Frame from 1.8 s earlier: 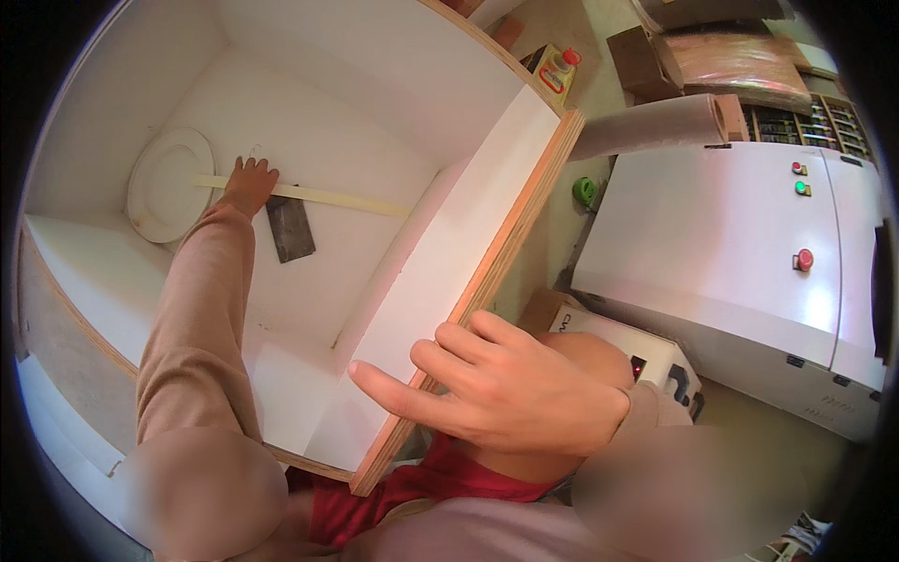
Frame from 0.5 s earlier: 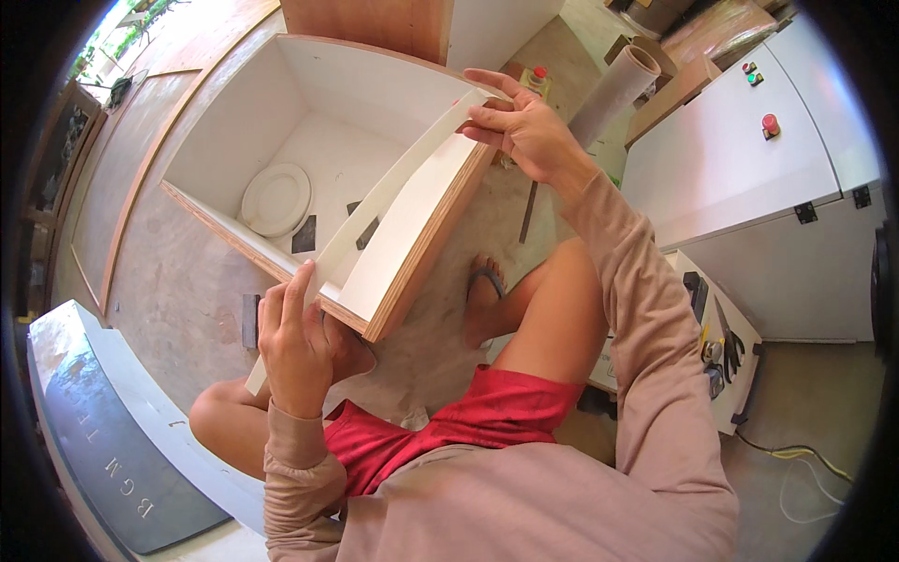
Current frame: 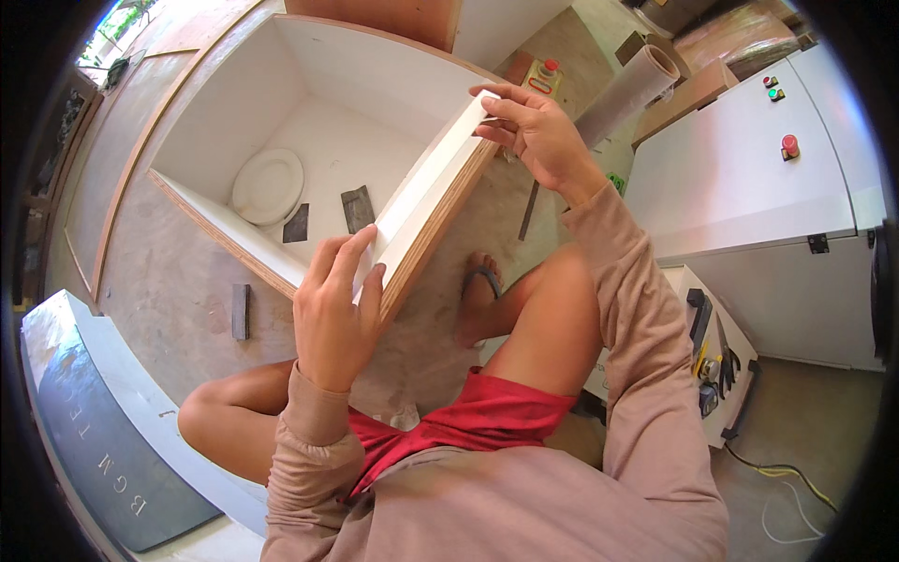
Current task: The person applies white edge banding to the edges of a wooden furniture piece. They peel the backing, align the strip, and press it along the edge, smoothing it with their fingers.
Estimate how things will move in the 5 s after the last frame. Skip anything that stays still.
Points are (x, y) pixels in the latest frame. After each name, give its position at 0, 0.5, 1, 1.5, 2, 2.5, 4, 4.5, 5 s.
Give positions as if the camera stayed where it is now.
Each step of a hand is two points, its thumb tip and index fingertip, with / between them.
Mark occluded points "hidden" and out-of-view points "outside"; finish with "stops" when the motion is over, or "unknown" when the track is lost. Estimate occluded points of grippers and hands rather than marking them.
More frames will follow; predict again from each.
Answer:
white edge banding strip: (392, 218) (400, 235) (380, 227) (371, 236) (367, 239) (403, 186) (426, 163) (431, 165) (442, 176)
left hand: (368, 269)/(369, 229) (376, 273)/(395, 259) (363, 278)/(357, 235) (359, 277)/(350, 236) (351, 276)/(349, 244) (392, 197)/(406, 186) (400, 151)/(409, 163) (402, 150)/(412, 163) (410, 159)/(421, 169)
right hand: (490, 95)/(473, 92) (470, 109)/(468, 88) (482, 109)/(466, 73) (500, 100)/(485, 91) (476, 128)/(462, 95) (512, 64)/(500, 59) (534, 83)/(533, 84) (538, 84)/(536, 87) (536, 85)/(541, 90)

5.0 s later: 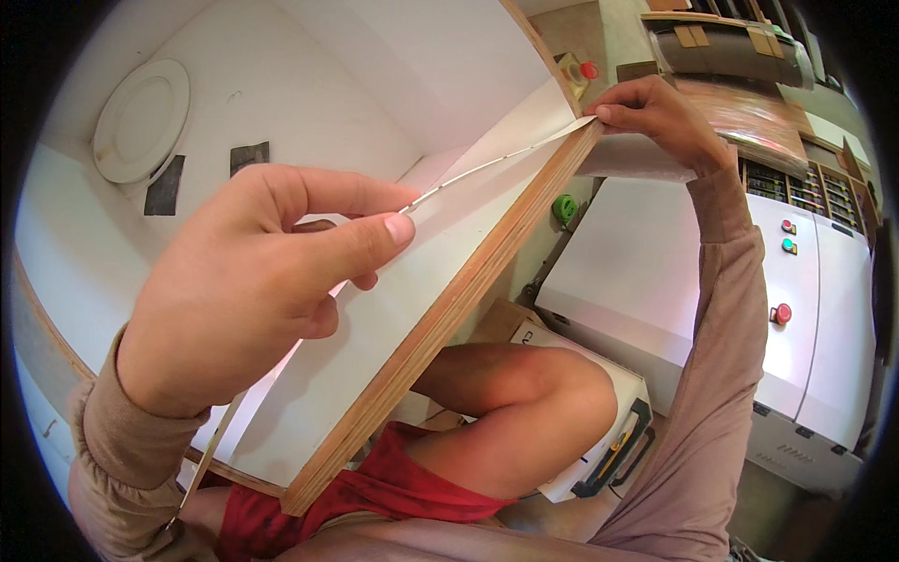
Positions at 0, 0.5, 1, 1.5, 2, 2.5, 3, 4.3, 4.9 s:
white edge banding strip: (413, 207) (425, 228) (447, 245) (439, 263) (415, 255) (392, 248) (407, 249) (457, 356) (447, 338)
left hand: (400, 225)/(399, 220) (424, 262)/(422, 232) (415, 280)/(435, 255) (421, 312)/(416, 309) (420, 308)/(410, 281) (406, 308)/(387, 279) (424, 313)/(399, 275) (586, 172)/(581, 165) (575, 165)/(570, 160)
right hand: (596, 112)/(588, 113) (593, 110)/(588, 119) (592, 105)/(585, 113) (590, 103)/(575, 104) (584, 97)/(566, 99) (580, 92)/(566, 95) (580, 88)/(566, 92) (615, 127)/(588, 126) (597, 127)/(583, 129)

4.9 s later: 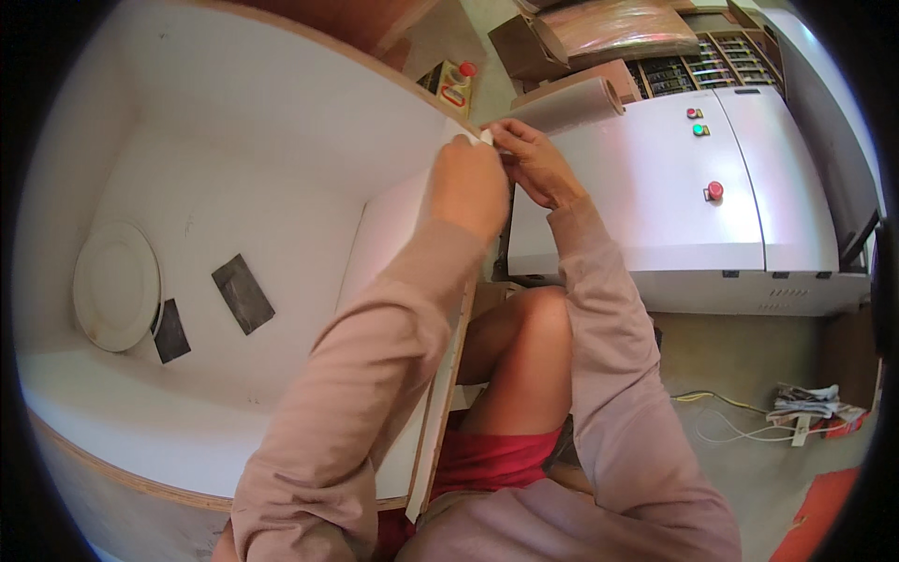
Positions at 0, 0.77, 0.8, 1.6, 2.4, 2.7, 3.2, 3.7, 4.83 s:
white edge banding strip: (457, 337) (478, 306) (477, 305) (481, 299) (462, 325) (461, 336) (472, 345) (465, 346) (481, 310)
left hand: (490, 170)/(485, 166) (495, 210)/(470, 178) (493, 210)/(470, 177) (498, 200)/(479, 165) (510, 162)/(487, 146) (508, 162)/(489, 149) (504, 199)/(492, 159) (505, 200)/(481, 133) (503, 186)/(473, 169)
right hand: (494, 128)/(483, 131) (501, 140)/(494, 134) (501, 139)/(493, 133) (501, 129)/(498, 128) (442, 307)/(464, 333) (437, 311)/(463, 334) (452, 319)/(477, 337) (448, 328)/(486, 344) (499, 136)/(491, 122)

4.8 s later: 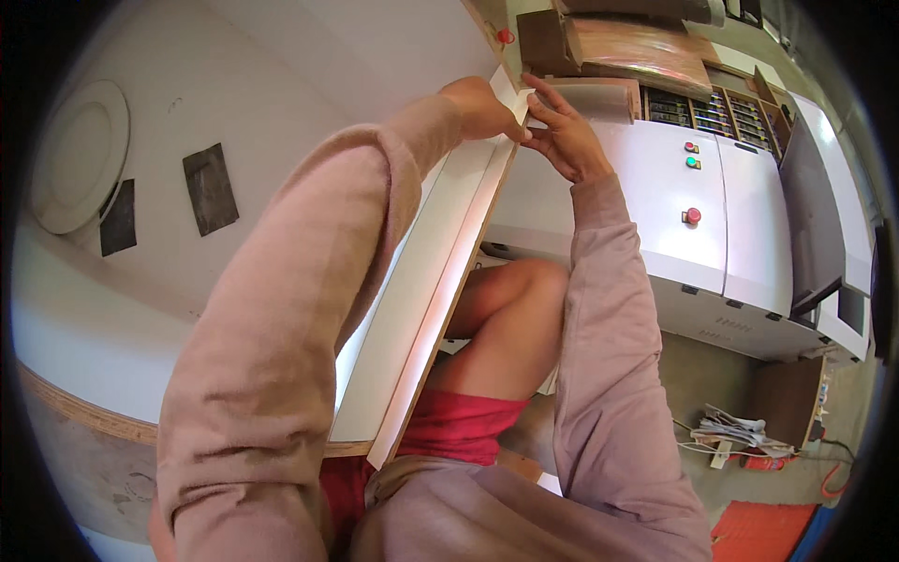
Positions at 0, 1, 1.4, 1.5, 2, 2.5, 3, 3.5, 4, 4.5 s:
white edge banding strip: (462, 253) (442, 236) (427, 225) (419, 223) (389, 205) (449, 175) (450, 153) (430, 237) (456, 251) (438, 296)
left hand: (526, 138)/(493, 116) (504, 123)/(496, 97) (502, 135)/(490, 106) (503, 132)/(486, 102) (487, 130)/(473, 112) (467, 188)/(447, 166) (451, 176)/(443, 161) (428, 295)/(414, 283) (446, 312)/(442, 301) (418, 369)/(408, 366)
right hand: (530, 95)/(520, 83) (530, 82)/(511, 83) (514, 79)/(497, 82) (504, 78)/(489, 87) (486, 65)/(477, 73) (478, 135)/(465, 124) (473, 132)/(464, 120) (467, 168)/(463, 159) (475, 204)/(480, 186) (470, 229)/(466, 217)

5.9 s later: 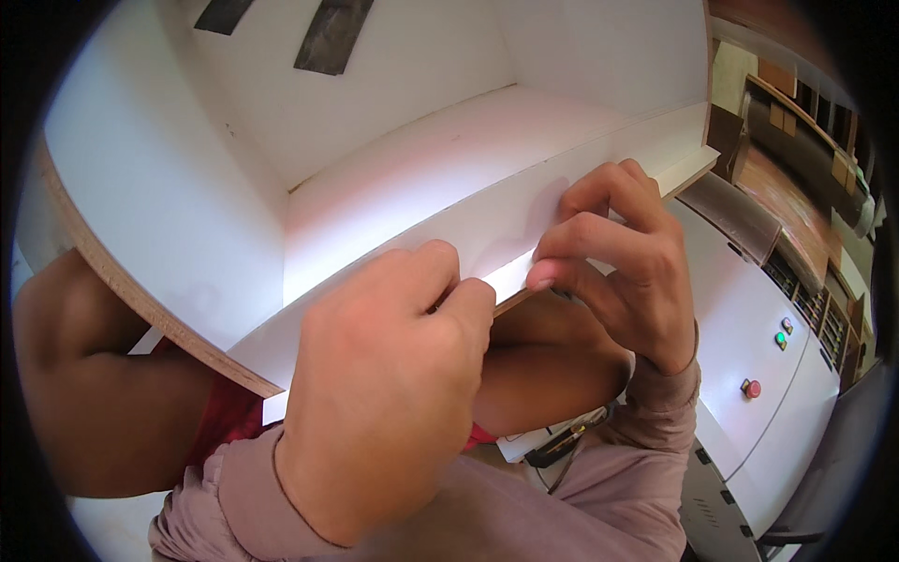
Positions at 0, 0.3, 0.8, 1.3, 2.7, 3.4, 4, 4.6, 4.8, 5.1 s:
white edge banding strip: (508, 278) (507, 285) (449, 315) (404, 343) (426, 336) (460, 324) (368, 354) (456, 343) (452, 335) (432, 342)
left hand: (472, 317)/(471, 309) (477, 320)/(477, 314) (353, 397)/(341, 370) (333, 427)/(291, 401) (380, 383)/(373, 366) (330, 366)/(325, 379) (230, 413)/(221, 411) (307, 398)/(282, 382) (279, 376)/(280, 363) (279, 383)/(276, 371)
right hand: (526, 280)/(551, 254) (531, 304)/(548, 267) (541, 267)/(553, 247) (473, 313)/(462, 295) (428, 344)/(461, 334) (448, 385)/(495, 367) (351, 375)/(363, 364) (338, 362)/(305, 365) (338, 367)/(309, 370) (335, 378)/(301, 378)

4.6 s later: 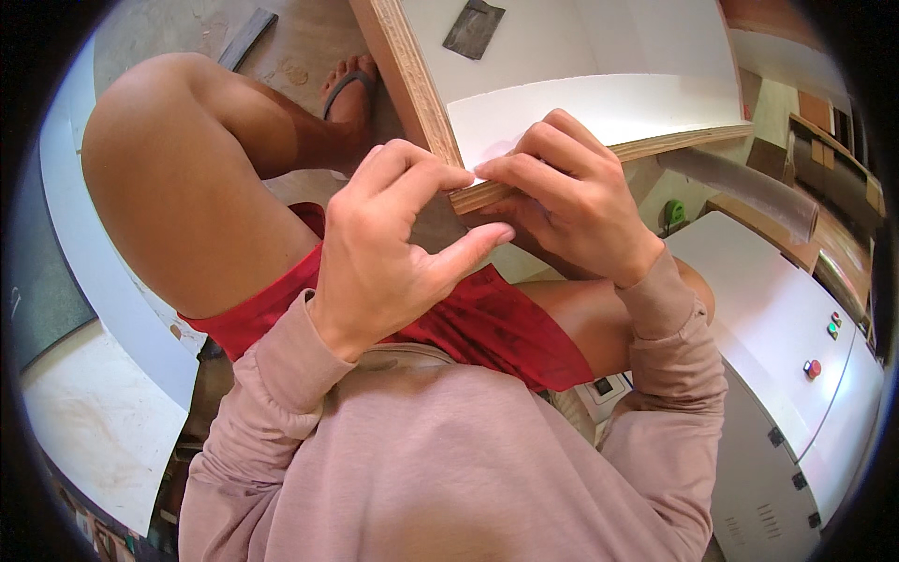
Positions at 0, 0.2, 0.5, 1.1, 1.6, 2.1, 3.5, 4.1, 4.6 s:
white edge banding strip: (618, 143) (612, 144) (600, 148) (603, 145) (596, 147) (583, 150) (579, 181) (624, 197) (617, 205)
left hand: (474, 207)/(461, 178) (455, 179)/(449, 183) (456, 181)/(449, 181) (458, 206)/(441, 180) (455, 210)/(440, 184) (447, 209)/(417, 170) (470, 194)/(480, 203) (472, 231)/(475, 247) (472, 241)/(487, 255)
right hand: (498, 203)/(486, 170) (499, 202)/(488, 176) (496, 209)/(479, 180) (484, 209)/(472, 174) (474, 208)/(461, 180) (479, 207)/(462, 177) (510, 206)/(516, 204) (587, 191)/(578, 198) (638, 186)/(599, 209)

